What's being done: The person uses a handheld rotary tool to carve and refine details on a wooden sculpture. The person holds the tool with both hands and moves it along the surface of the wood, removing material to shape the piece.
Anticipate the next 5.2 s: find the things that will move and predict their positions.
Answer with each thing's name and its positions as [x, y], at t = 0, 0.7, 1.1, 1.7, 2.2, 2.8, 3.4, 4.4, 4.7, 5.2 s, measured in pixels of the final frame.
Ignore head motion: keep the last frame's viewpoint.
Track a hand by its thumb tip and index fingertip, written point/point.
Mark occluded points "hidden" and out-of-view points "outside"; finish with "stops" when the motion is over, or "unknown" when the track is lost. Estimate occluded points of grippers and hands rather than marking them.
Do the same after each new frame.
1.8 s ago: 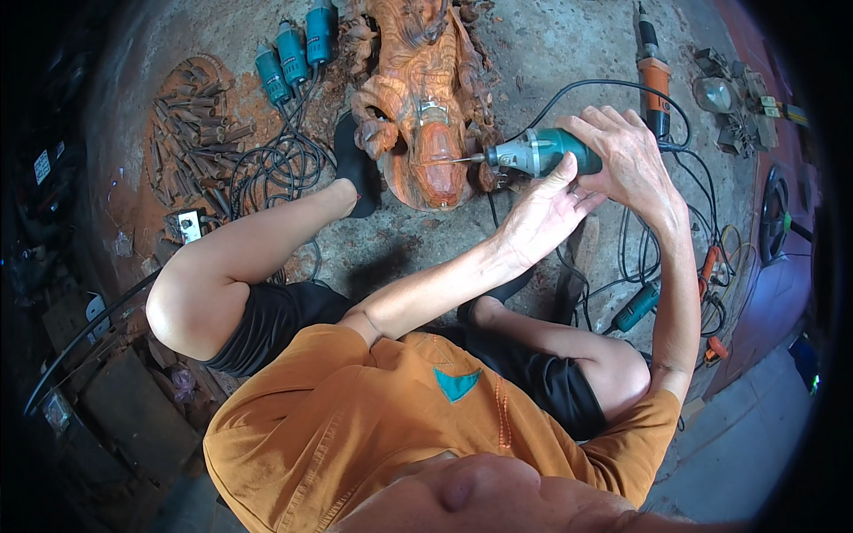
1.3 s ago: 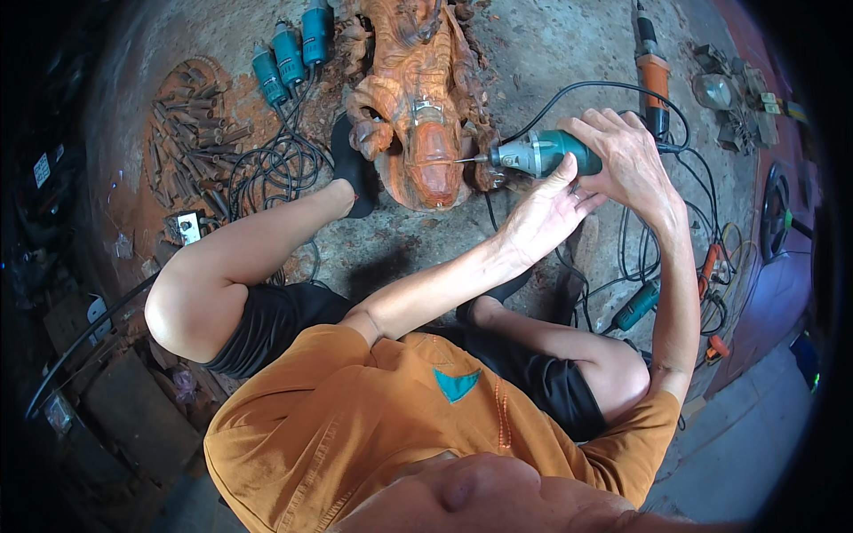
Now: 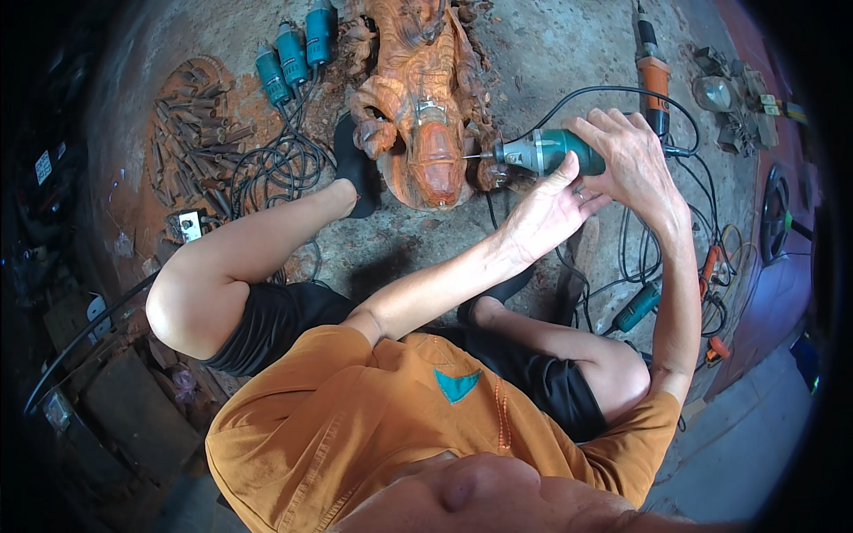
teal handheld rotary tool: [552, 153] [562, 155] [557, 173] [555, 208] [350, 257] [242, 148] [248, 89] [299, 53] stops
left hand: [565, 152]/[591, 148] [580, 164]/[599, 155] [582, 183]/[602, 175] [582, 272]/[577, 214] [361, 286]/[351, 225] [238, 226]/[210, 141] [209, 165]/[223, 79] [265, 100]/[280, 35] [269, 96]/[285, 33] [277, 91]/[287, 31]
right hand: [596, 175]/[577, 127] [608, 182]/[588, 134] [599, 204]/[587, 149] [555, 283]/[581, 218] [342, 322]/[339, 243] [218, 177]/[230, 133] [232, 99]/[220, 96] [294, 52]/[273, 57] [301, 47]/[278, 53] [302, 39]/[280, 48]

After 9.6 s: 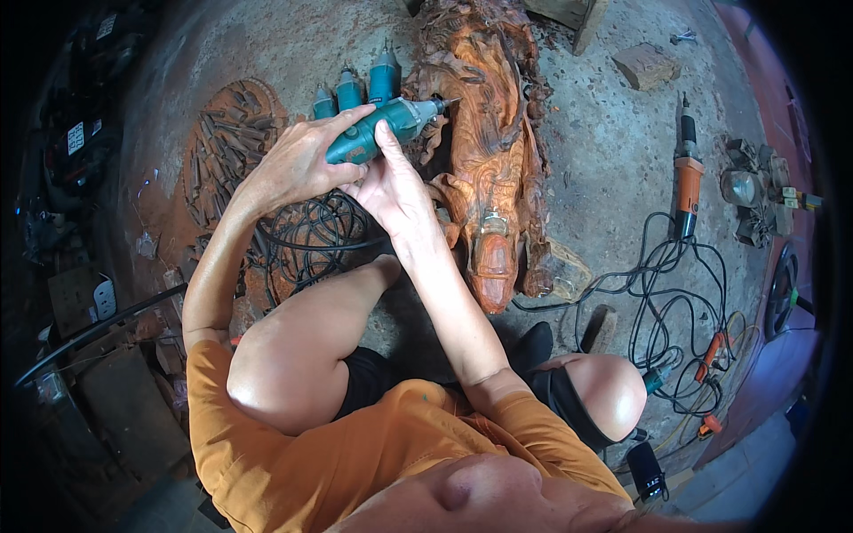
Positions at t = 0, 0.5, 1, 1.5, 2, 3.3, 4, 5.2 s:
left hand: [351, 174]/[368, 106] [350, 176]/[371, 107] [346, 179]/[368, 110] stops

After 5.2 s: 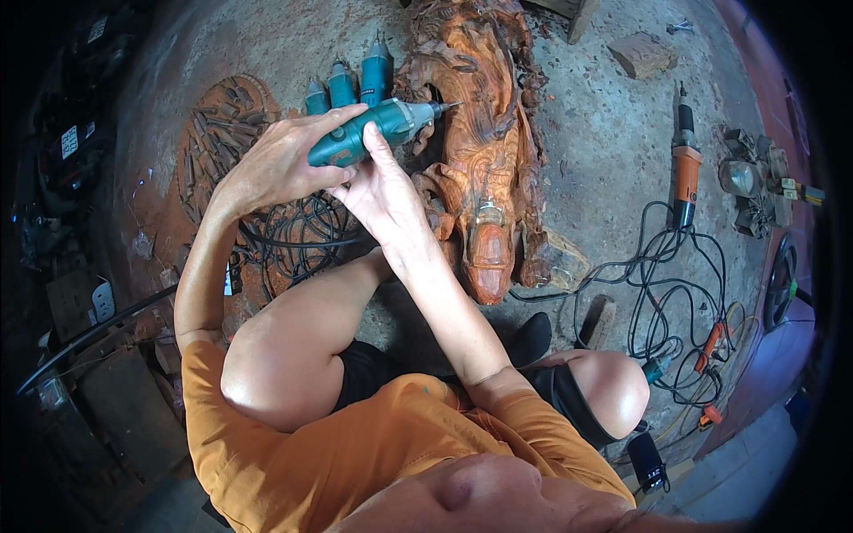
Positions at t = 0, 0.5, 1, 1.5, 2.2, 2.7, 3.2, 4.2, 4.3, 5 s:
teal handheld rotary tool: [372, 132] [371, 133] [370, 135] [370, 137] [372, 138] [371, 141] [370, 144] stops
left hand: [337, 178]/[360, 107] [337, 180]/[360, 107] [333, 181]/[360, 108] [333, 183]/[362, 109] [336, 185]/[364, 110] [332, 190]/[363, 114] [333, 194]/[361, 117] [335, 207]/[357, 120] stops
right hand: [374, 126]/[349, 117] [372, 126]/[348, 118] [372, 129]/[346, 121] [373, 130]/[347, 120] [374, 132]/[349, 123] [375, 136]/[347, 126] [373, 140]/[347, 129] stops

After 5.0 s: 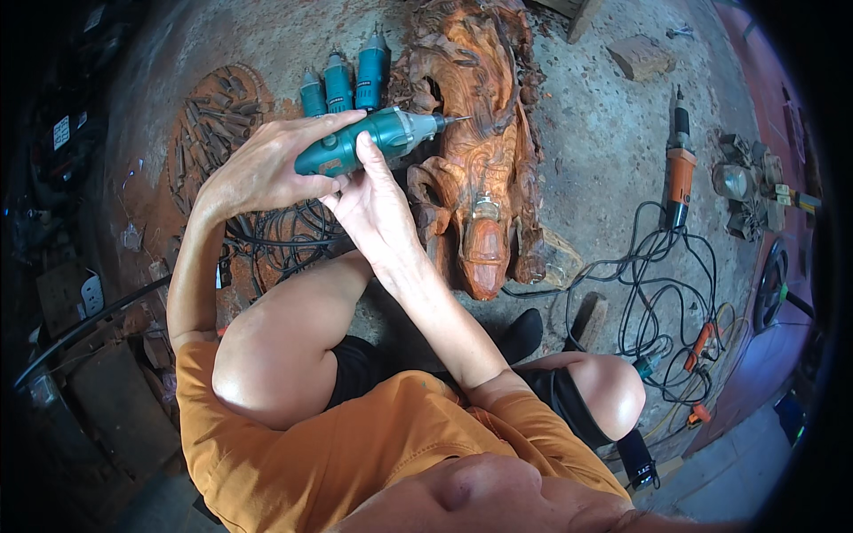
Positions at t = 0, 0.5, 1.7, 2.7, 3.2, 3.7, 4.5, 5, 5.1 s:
teal handheld rotary tool: [367, 141] [368, 141] [367, 149] [359, 154] [363, 150] [369, 134] [375, 118] stops
left hand: [333, 195]/[359, 113] [333, 196]/[359, 114] [326, 210]/[360, 118] [324, 207]/[346, 127] [327, 199]/[355, 122] [334, 183]/[356, 107] [346, 166]/[360, 95] stops
right hand: [368, 137]/[344, 126] [369, 138]/[345, 126] [369, 146]/[347, 132] [356, 152]/[339, 144] [363, 146]/[343, 138] [370, 129]/[345, 121] [378, 109]/[351, 106] stops

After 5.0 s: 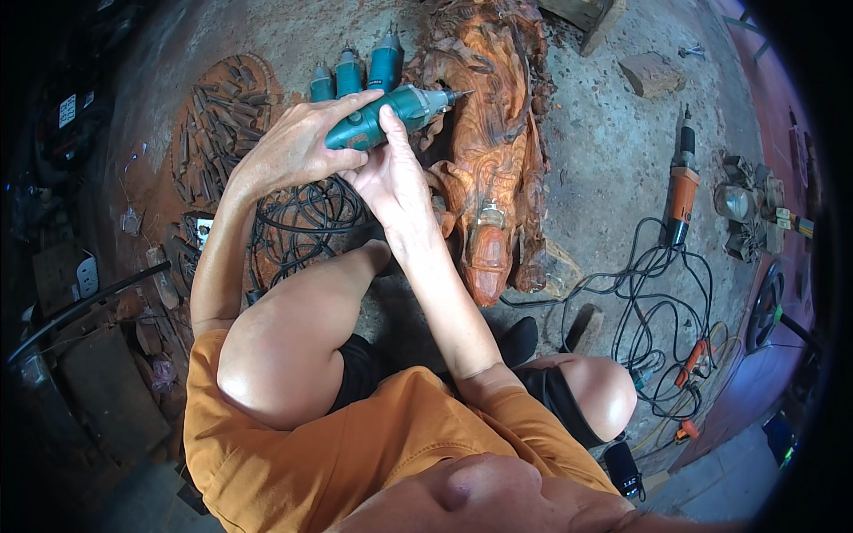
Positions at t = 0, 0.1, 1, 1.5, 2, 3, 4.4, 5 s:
teal handheld rotary tool: [386, 117] [386, 118] [384, 120] [391, 113] [390, 114] [388, 124] [383, 140] [380, 148]
left hand: [354, 164]/[374, 93] [354, 165]/[374, 94] [352, 166]/[374, 95] [359, 159]/[378, 88] [358, 162]/[378, 89] [354, 170]/[380, 98] [350, 190]/[375, 112] [351, 200]/[373, 118]
right hand: [391, 109]/[364, 104] [391, 110]/[364, 104] [388, 114]/[360, 105] [393, 106]/[366, 98] [394, 108]/[367, 100] [391, 117]/[363, 107] [385, 135]/[358, 122] [383, 142]/[359, 128]

